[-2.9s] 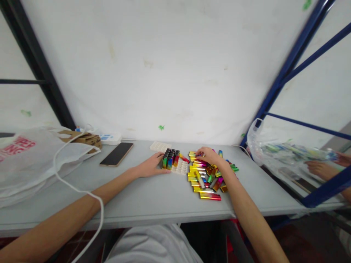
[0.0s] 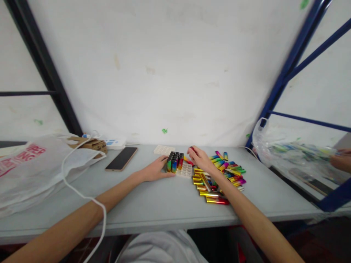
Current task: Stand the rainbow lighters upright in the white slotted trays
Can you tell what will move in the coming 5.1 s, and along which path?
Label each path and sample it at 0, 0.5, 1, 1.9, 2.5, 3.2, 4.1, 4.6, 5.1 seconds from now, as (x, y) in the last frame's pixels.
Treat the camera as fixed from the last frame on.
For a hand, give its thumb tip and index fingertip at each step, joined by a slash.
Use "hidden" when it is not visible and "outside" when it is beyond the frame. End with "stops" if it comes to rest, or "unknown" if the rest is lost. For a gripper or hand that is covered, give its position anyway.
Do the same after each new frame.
red and gold lighter: (195, 152) (184, 163) (181, 166) (181, 166) (181, 166) (181, 166) (181, 166) (181, 166) hidden
magenta and gold lighter: hidden hidden hidden (203, 165) (200, 157) (200, 151) (195, 158) (187, 167) (179, 168)
right hand: (189, 150)/(190, 157) (182, 161)/(187, 168) (183, 161)/(188, 166) (211, 169)/(208, 165) (205, 159)/(206, 159) (195, 147)/(198, 154) (191, 156)/(196, 162) (186, 161)/(194, 167) (179, 170)/(182, 170)

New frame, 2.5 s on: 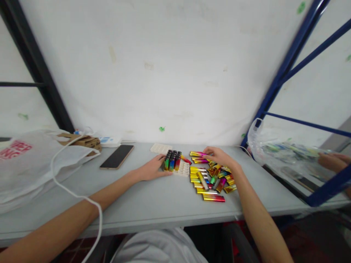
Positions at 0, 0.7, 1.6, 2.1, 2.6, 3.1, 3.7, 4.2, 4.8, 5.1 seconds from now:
magenta and gold lighter: (197, 154) (198, 148) (194, 155) (185, 164) (177, 165) (174, 167) stops
blue and gold lighter: (222, 155) (222, 155) (222, 155) (222, 155) (222, 155) (221, 152) (220, 150) (205, 145) (199, 151) (195, 152)
right hand: (202, 157)/(203, 156) (192, 145)/(194, 151) (188, 154)/(192, 160) (182, 158)/(190, 165) (175, 167)/(178, 168) (214, 142)/(218, 153) (218, 151)/(219, 148) (199, 141)/(202, 150) (192, 148)/(199, 155) (188, 150)/(193, 157)

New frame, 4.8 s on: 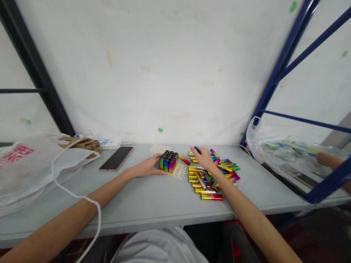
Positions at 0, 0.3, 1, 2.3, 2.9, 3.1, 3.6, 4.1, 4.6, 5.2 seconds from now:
blue and gold lighter: (197, 150) (193, 152) (180, 160) stops
red and gold lighter: hidden hidden (196, 153) (194, 150) (195, 148) (195, 151) (192, 153) (190, 152) (183, 162) (184, 160)
right hand: (191, 148)/(198, 155) (187, 150)/(192, 157) (178, 162)/(183, 165) (196, 146)/(196, 148) (189, 144)/(192, 152) (188, 149)/(193, 157) (186, 153)/(192, 159) (186, 152)/(189, 157) (180, 161)/(186, 166) (180, 165)/(185, 167)

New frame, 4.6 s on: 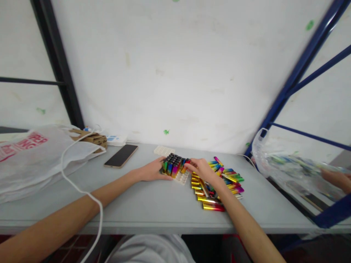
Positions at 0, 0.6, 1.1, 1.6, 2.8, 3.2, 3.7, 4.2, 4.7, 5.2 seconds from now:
blue and gold lighter: hidden hidden hidden hidden (197, 161) (198, 160) (200, 154) (198, 156) (198, 158) (198, 159)
right hand: (184, 165)/(189, 170) (183, 169)/(188, 172) (182, 170)/(185, 172) (183, 171)/(187, 178) (197, 156)/(199, 163) (198, 160)/(200, 161) (199, 155)/(200, 154) (198, 149)/(196, 153) (196, 153)/(200, 162) (195, 150)/(197, 162)

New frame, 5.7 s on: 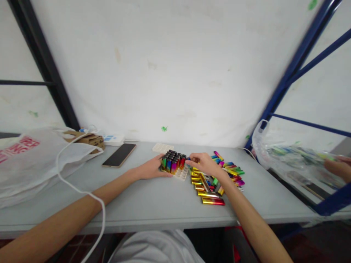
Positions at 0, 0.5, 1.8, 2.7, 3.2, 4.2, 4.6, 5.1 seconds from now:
blue and gold lighter: (188, 161) (181, 164) (181, 163) (181, 163) (181, 163) hidden hidden hidden
red and gold lighter: hidden hidden (200, 152) (201, 154) (201, 152) (183, 165) (181, 166) (181, 166)
left hand: (172, 177)/(174, 164) (172, 177)/(173, 165) (171, 176)/(171, 158) (171, 177)/(172, 159) (171, 176)/(171, 159) (175, 175)/(173, 160) (174, 175)/(172, 160) (172, 173)/(170, 158)
right hand: (185, 161)/(191, 166) (176, 166)/(186, 170) (199, 151)/(197, 152) (199, 145)/(202, 157) (197, 144)/(199, 157) (179, 165)/(186, 168) (198, 151)/(203, 160) (201, 168)/(205, 166)

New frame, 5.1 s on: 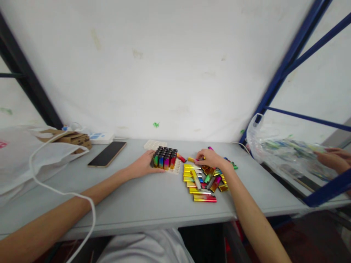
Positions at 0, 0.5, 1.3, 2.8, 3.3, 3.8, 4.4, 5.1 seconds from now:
magenta and gold lighter: (195, 161) (188, 151) (190, 149) (174, 163) stops
red and gold lighter: (182, 159) (182, 159) (182, 159) (182, 159) (182, 159) (182, 156) (189, 150) (190, 151)
right hand: (194, 165)/(198, 162) (188, 149)/(187, 152) (183, 145)/(188, 155) (171, 167)/(176, 171) (187, 151)/(191, 157) (183, 159)/(184, 159) (187, 143)/(187, 147) (184, 149)/(189, 156)

